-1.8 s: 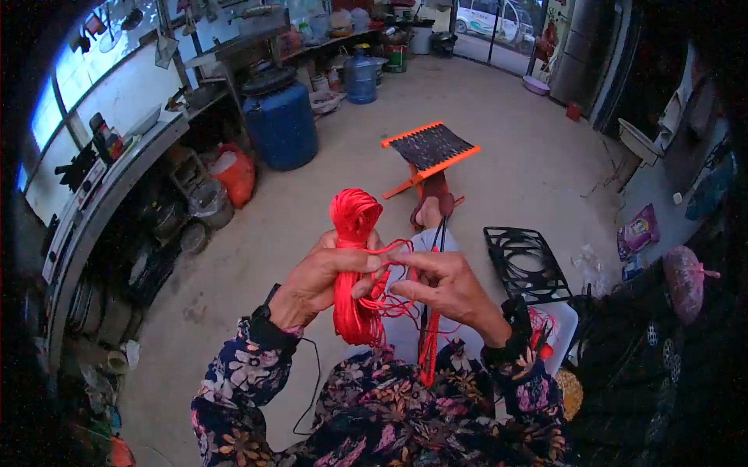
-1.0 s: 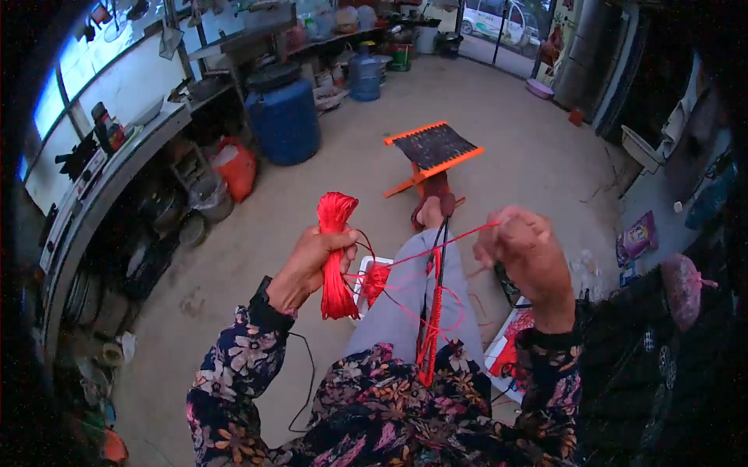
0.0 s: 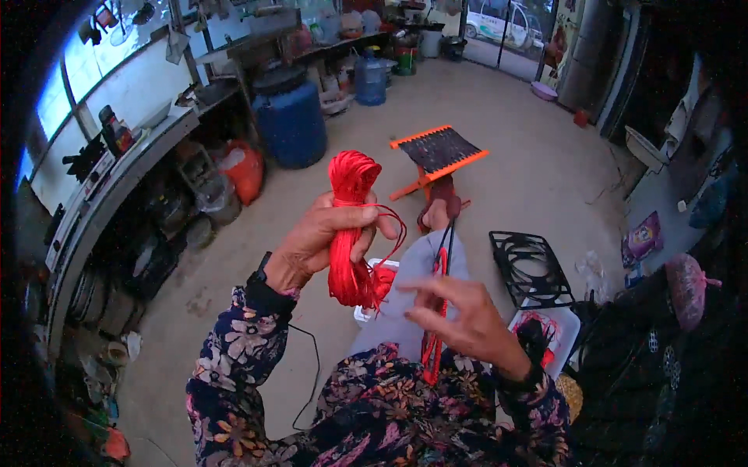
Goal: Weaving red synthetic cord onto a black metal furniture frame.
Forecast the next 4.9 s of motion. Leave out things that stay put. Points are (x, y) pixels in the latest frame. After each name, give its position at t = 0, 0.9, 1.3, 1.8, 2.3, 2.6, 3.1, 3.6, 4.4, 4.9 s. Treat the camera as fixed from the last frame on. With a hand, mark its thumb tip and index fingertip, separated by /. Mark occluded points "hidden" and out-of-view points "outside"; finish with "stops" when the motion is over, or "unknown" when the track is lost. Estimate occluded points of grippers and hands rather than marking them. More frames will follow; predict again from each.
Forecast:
bundle of red cord: (349, 230) (291, 213) (233, 215) (207, 220) (238, 228) (297, 236) (320, 231) (353, 223) (349, 227) (353, 238)
left hand: (370, 207)/(372, 203) (314, 200)/(322, 189) (249, 185)/(252, 177) (221, 195)/(225, 183) (251, 190)/(257, 201) (297, 213)/(310, 211) (327, 227)/(335, 213) (361, 223)/(373, 212) (364, 221)/(376, 206) (364, 230)/(372, 224)
right hand: (412, 317)/(404, 298) (386, 338)/(376, 317) (400, 306)/(387, 276) (391, 328)/(383, 294) (507, 286)/(496, 299) (548, 271)/(532, 276) (544, 269)/(536, 277) (487, 257)/(490, 242) (427, 246)/(419, 245) (429, 247)/(425, 245)

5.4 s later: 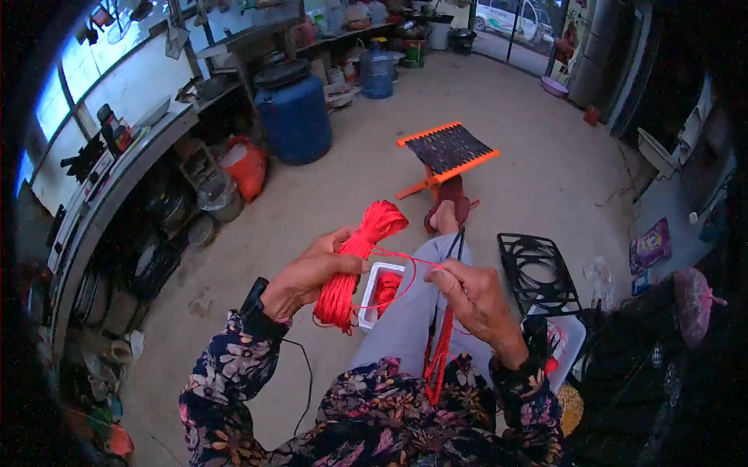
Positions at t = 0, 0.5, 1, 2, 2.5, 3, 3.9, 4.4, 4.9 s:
bundle of red cord: (352, 263) (351, 271) (356, 267) (368, 298) (368, 291) (377, 310) (364, 285) (391, 305) (413, 271)
left hand: (370, 258)/(371, 239) (362, 266)/(365, 264) (369, 259)/(375, 250) (370, 299)/(385, 275) (376, 300)/(379, 275) (381, 318)/(395, 292) (361, 278)/(385, 250) (400, 290)/(420, 277) (397, 274)/(399, 243)
right hand: (440, 274)/(437, 279) (417, 274)/(417, 268) (397, 292)/(398, 283) (400, 286)/(393, 270) (445, 249)/(438, 248) (429, 245)/(420, 253) (434, 259)/(420, 254) (414, 288)/(412, 265) (421, 247)/(429, 236)

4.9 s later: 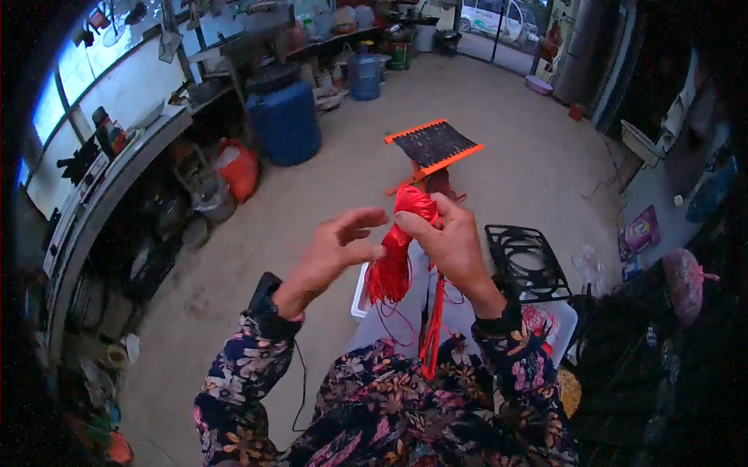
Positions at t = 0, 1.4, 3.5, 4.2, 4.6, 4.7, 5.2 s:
bundle of red cord: (397, 243) (349, 223) (347, 245) (269, 234) (341, 261) (374, 269) (574, 242)
left hand: (382, 246)/(383, 219) (357, 216)/(366, 196) (336, 218)/(354, 217) (240, 214)/(250, 209) (346, 249)/(347, 230) (383, 263)/(381, 237) (397, 261)/(401, 241)
right hand: (404, 218)/(411, 211) (465, 227)/(457, 233) (563, 291)/(556, 296) (583, 258)/(577, 259) (507, 269)/(510, 248) (441, 285)/(446, 249) (604, 221)/(592, 219)

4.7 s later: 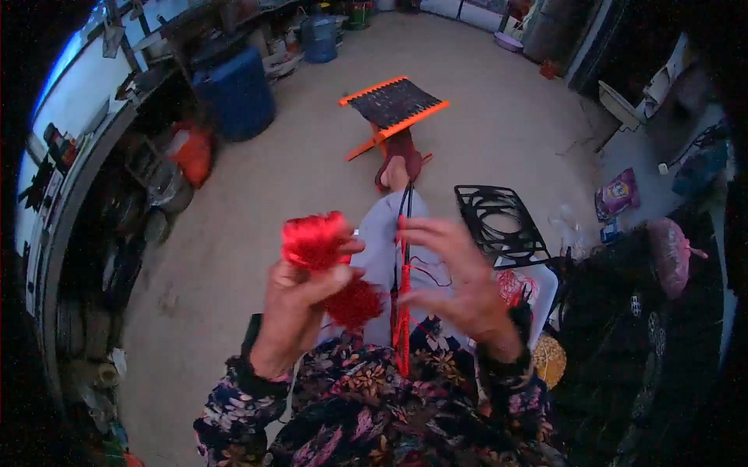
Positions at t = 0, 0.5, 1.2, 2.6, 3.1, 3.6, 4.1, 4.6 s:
bundle of red cord: (333, 271) (571, 225) (503, 283) (482, 277) (493, 266) (481, 256) (484, 276) (487, 275)
black metal frame partly wrapped in red cord: (403, 281) (403, 281) (409, 279) (419, 272) (422, 271) (424, 268) (422, 264) (418, 262)
left hand: (344, 264)/(340, 229) (361, 259)/(366, 229) (402, 264)/(409, 266) (413, 270)/(427, 268) (419, 276)/(428, 272) (424, 276)/(432, 272) (425, 275)/(433, 270) (414, 277)/(422, 271)
right hand: (417, 280)/(421, 237) (607, 204)/(593, 201) (491, 276)/(491, 269) (458, 282)/(458, 278) (472, 271)/(476, 266) (460, 268)/(465, 265) (457, 297)/(460, 283) (456, 292)/(461, 279)

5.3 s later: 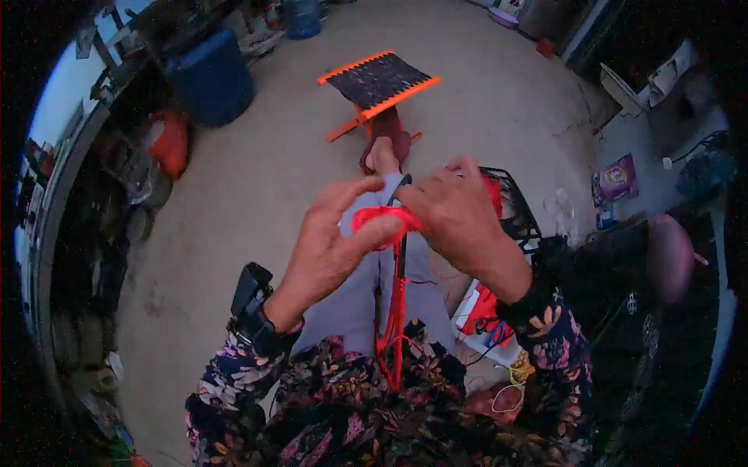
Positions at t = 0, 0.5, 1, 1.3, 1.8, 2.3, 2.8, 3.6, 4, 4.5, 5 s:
bundle of red cord: (427, 210) (332, 175) (358, 259) (373, 265) (384, 254) (380, 263) (385, 264) (658, 291) (581, 299) (419, 247) (439, 231)
left hand: (389, 222)/(381, 190) (312, 187)/(328, 195) (377, 265)/(380, 272) (389, 274)/(390, 284) (384, 267)/(389, 273) (373, 268)/(386, 278) (377, 273)/(394, 281) (390, 267)/(407, 269) (389, 269)/(399, 274) (389, 272)/(402, 274) (375, 216)/(381, 218)
right hand: (426, 210)/(408, 185) (419, 217)/(426, 189) (395, 278)/(394, 260) (399, 286)/(393, 260) (411, 276)/(413, 251) (402, 278)/(394, 259) (407, 281)/(406, 258) (683, 275)/(678, 270) (584, 276)/(583, 268) (410, 231)/(409, 229) (425, 215)/(426, 218)

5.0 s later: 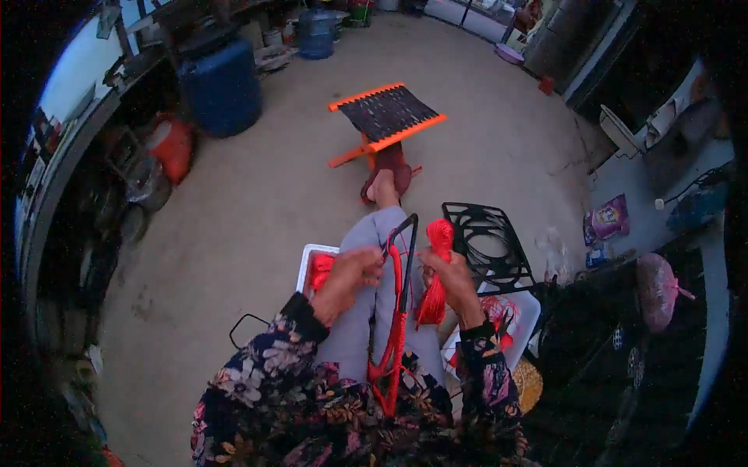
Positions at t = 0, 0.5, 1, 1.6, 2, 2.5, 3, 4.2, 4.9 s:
bundle of red cord: (436, 272) (420, 269) (436, 263) (444, 295) (494, 331) (584, 329) (459, 331) (442, 322) (498, 292)
black metal frame partly wrapped in red cord: (396, 311) (398, 313) (396, 311) (393, 314) (393, 313) (397, 310) (398, 310) (411, 312) (394, 315)
left hand: (378, 254)/(383, 256) (390, 234)/(387, 237) (405, 219)/(406, 217) (400, 266)/(403, 261) (389, 300)/(391, 293) (392, 302)/(394, 299) (391, 304)/(400, 304) (401, 303)/(413, 308) (409, 302)/(408, 299)
right hand: (424, 257)/(425, 259) (408, 250)/(407, 253) (424, 248)/(424, 248) (427, 289)/(431, 283) (476, 333)/(483, 317) (604, 309)/(603, 302) (446, 322)/(446, 308) (417, 331)/(423, 320) (473, 290)/(481, 280)

